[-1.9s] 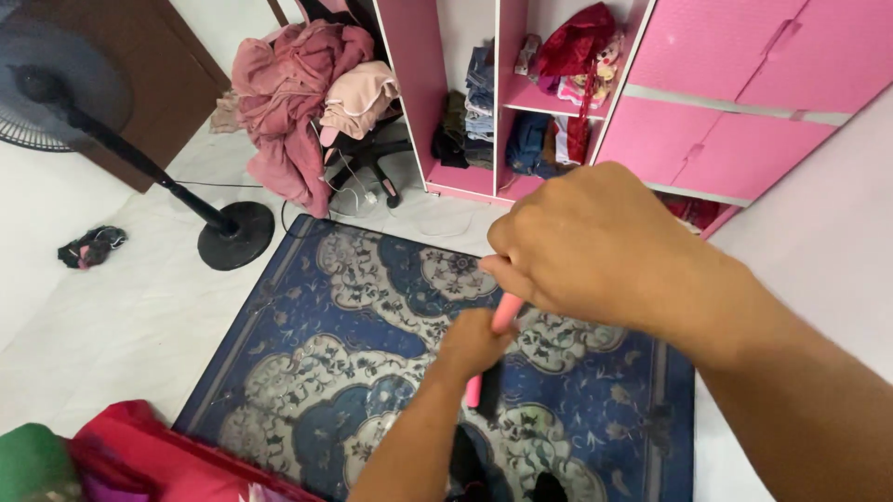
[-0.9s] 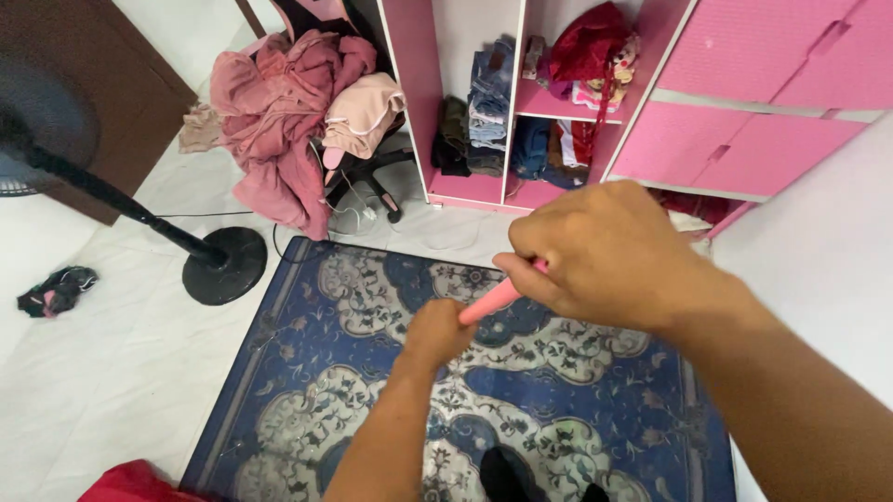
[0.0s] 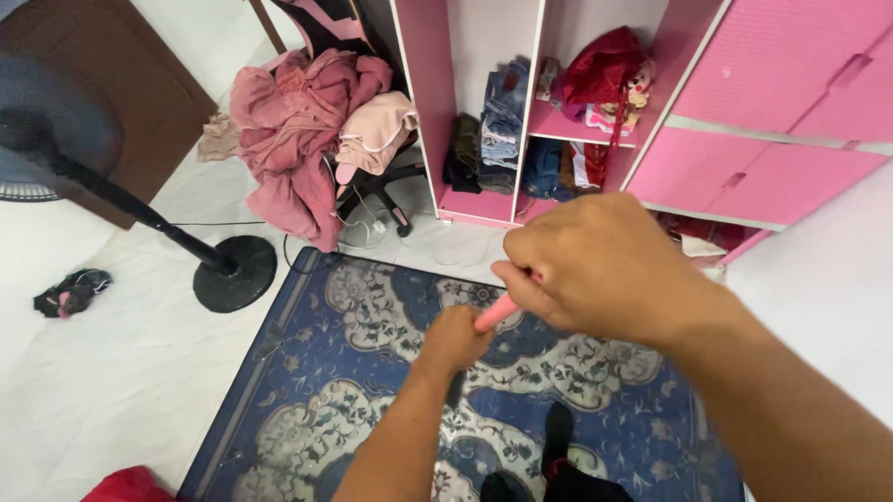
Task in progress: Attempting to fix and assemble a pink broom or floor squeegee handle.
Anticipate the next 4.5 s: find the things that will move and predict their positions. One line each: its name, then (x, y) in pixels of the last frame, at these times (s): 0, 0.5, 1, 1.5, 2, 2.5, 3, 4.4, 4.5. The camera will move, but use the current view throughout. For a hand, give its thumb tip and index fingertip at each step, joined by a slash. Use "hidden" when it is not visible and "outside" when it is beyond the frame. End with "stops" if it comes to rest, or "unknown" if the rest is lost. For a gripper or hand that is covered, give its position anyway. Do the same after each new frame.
pink broom: (486, 322) (561, 226) (522, 228) (599, 173) (407, 175) (380, 132) (247, 160) (245, 91) (230, 84)
left hand: (492, 329)/(487, 327) (566, 244)/(553, 252) (508, 257)/(500, 259) (609, 208)/(593, 222) (415, 210)/(413, 215) (429, 165)/(423, 183) (281, 193)/(281, 194) (274, 132)/(275, 142) (255, 123)/(258, 127)
right hand: (498, 274)/(543, 276) (626, 93)/(674, 91) (578, 143)/(608, 143) (596, 35)/(632, 30) (412, 94)/(436, 88) (291, 34)/(307, 19) (207, 76)/(222, 73) outside outside

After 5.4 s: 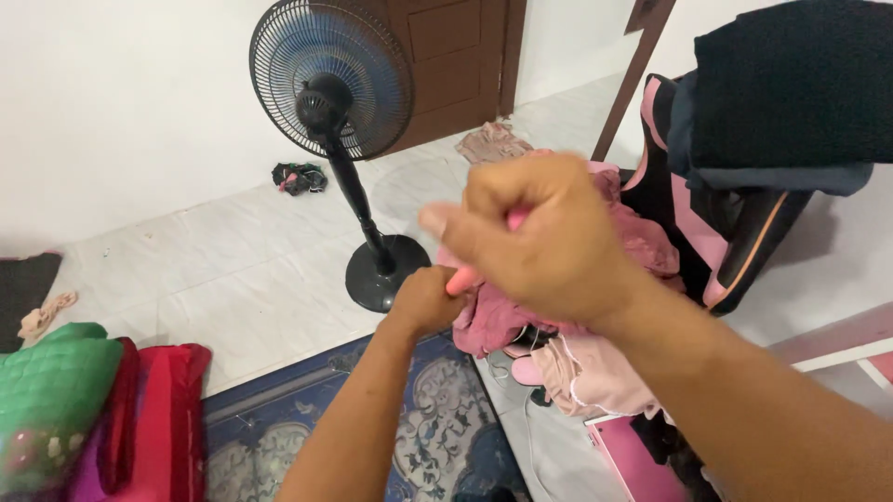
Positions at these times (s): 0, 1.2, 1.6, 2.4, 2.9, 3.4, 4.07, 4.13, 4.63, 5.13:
pink broom: (458, 284) outside outside outside outside (191, 463) (196, 411) (201, 392) (218, 297) (158, 286)
left hand: (469, 298)/(469, 288) outside outside outside outside (268, 384)/(260, 384) (271, 382)/(264, 392) (273, 361)/(268, 369) (292, 290)/(285, 296) (237, 279)/(239, 284)
right hand: (436, 219)/(511, 254) (106, 384)/(162, 404) outside outside outside outside/(132, 471) outside/(77, 282) outside/(92, 303) outside/(129, 137) outside/(16, 188)

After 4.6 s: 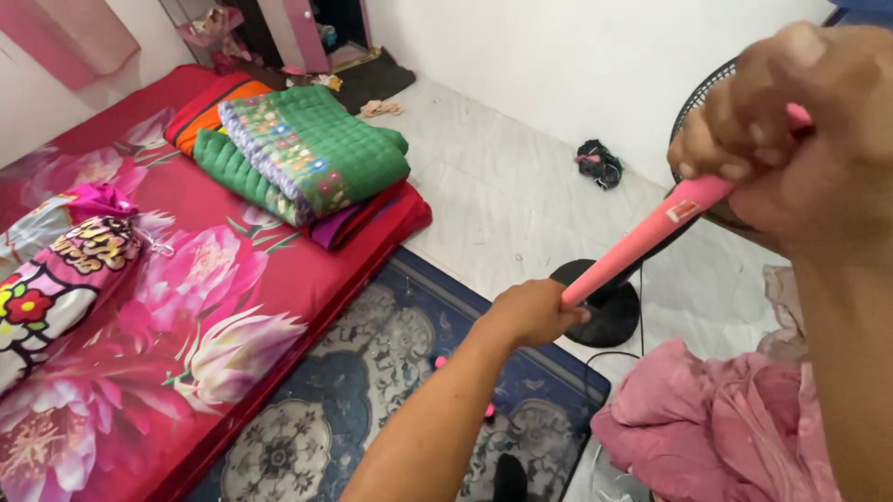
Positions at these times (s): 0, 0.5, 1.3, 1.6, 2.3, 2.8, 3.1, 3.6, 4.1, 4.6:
pink broom: (575, 294) (559, 252) (267, 413) (182, 479) (160, 387) (290, 182) (315, 183) (313, 150) (324, 118) (311, 93)
left hand: (586, 315)/(567, 307) (565, 269)/(554, 269) (328, 394)/(322, 392) (235, 451)/(249, 428) (226, 383)/(227, 383) (352, 199)/(351, 208) (355, 213)/(351, 226) (392, 172)/(396, 179) (375, 171)/(372, 183) (370, 151)/(364, 163)
right hand: (780, 76)/(787, 175) (645, 92)/(674, 155) (165, 309)/(219, 361) outside (111, 254)/(144, 298) (99, 41)/(192, 114) outside/(300, 10) (266, 22)/(306, 91) outside/(286, 13) outside

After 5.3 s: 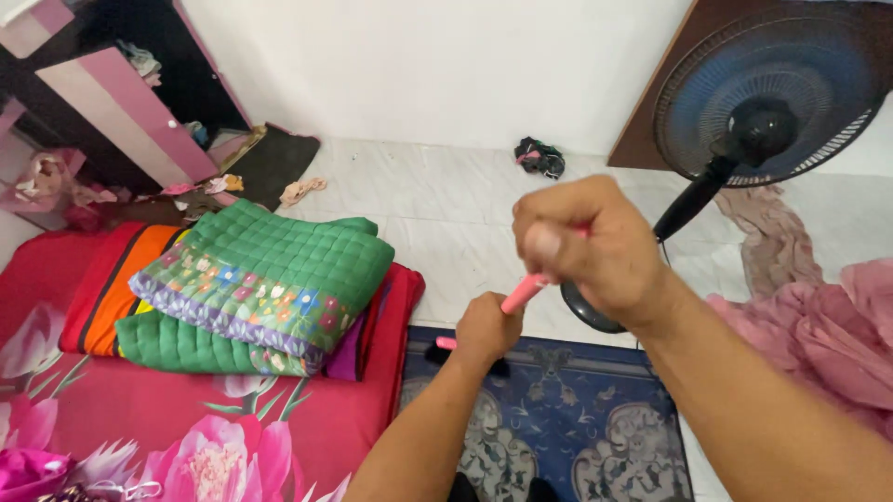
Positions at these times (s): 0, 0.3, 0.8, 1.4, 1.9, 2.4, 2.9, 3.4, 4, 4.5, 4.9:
pink broom: (511, 303) (569, 284) (584, 281) (693, 298) (807, 332) (868, 395) outside outside outside outside hidden
left hand: (527, 301)/(514, 315) (574, 283)/(551, 303) (586, 296)/(561, 304) (682, 317)/(645, 319) (758, 358)/(726, 349) (797, 411)/(782, 396) outside outside outside outside outside
right hand: (556, 219)/(553, 260) (775, 85)/(680, 167) (788, 117)/(687, 185) outside outside outside outside outside outside outside unknown

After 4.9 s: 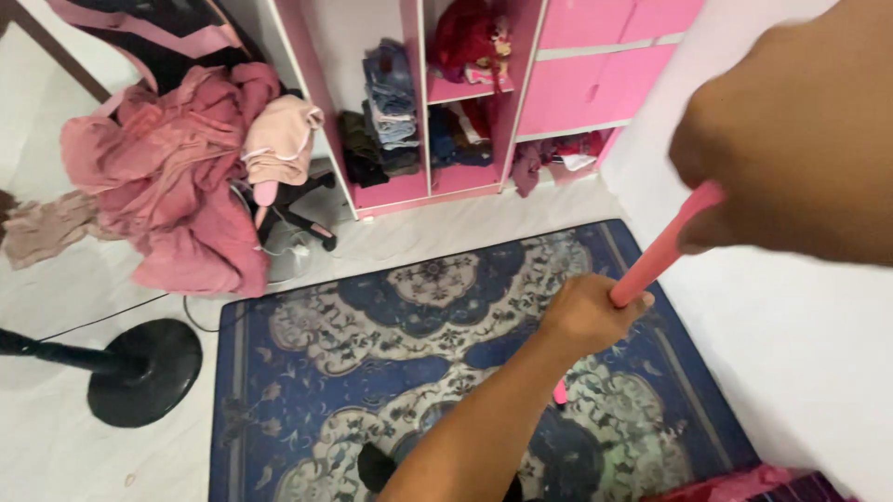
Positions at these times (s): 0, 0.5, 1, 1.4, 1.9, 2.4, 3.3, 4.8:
pink broom: (622, 293) (495, 371) (636, 327) outside outside (700, 352) (470, 404) outside
left hand: (643, 304)/(621, 312) (484, 377)/(472, 376) (631, 342)/(607, 338) outside/(884, 325) (882, 322)/(869, 313) (649, 368)/(636, 372) (468, 390)/(465, 394) outside
right hand: (680, 255)/(725, 204) (587, 360)/(594, 331) (803, 278)/(819, 233) outside outside (860, 331)/(845, 302) (559, 399)/(556, 366) outside

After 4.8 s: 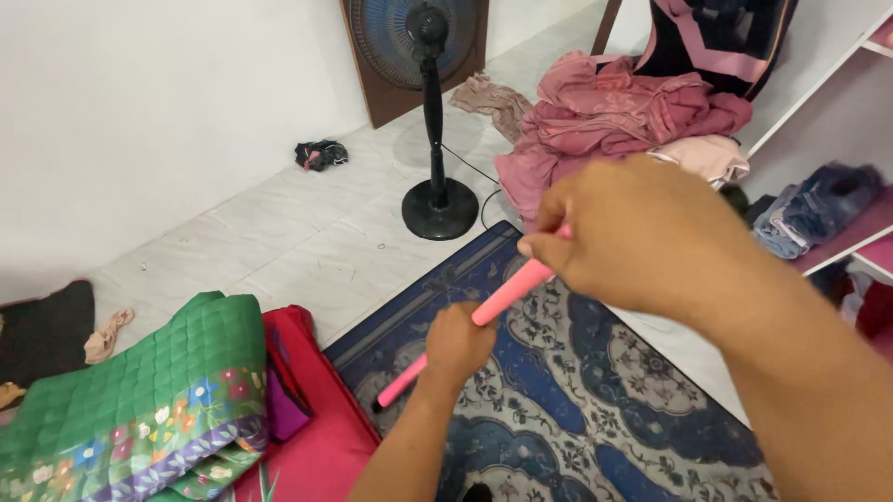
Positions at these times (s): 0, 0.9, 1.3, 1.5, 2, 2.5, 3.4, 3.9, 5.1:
pink broom: (484, 314) (787, 347) outside outside outside outside outside outside outside
blue patterned rug: (544, 425) (544, 425) (544, 425) (544, 425) (544, 425) (544, 425) (544, 425) outside outside
left hand: (490, 308)/(481, 323) (745, 345)/(717, 349) outside outside outside outside outside outside outside
right hand: (525, 254)/(550, 247) outside unknown

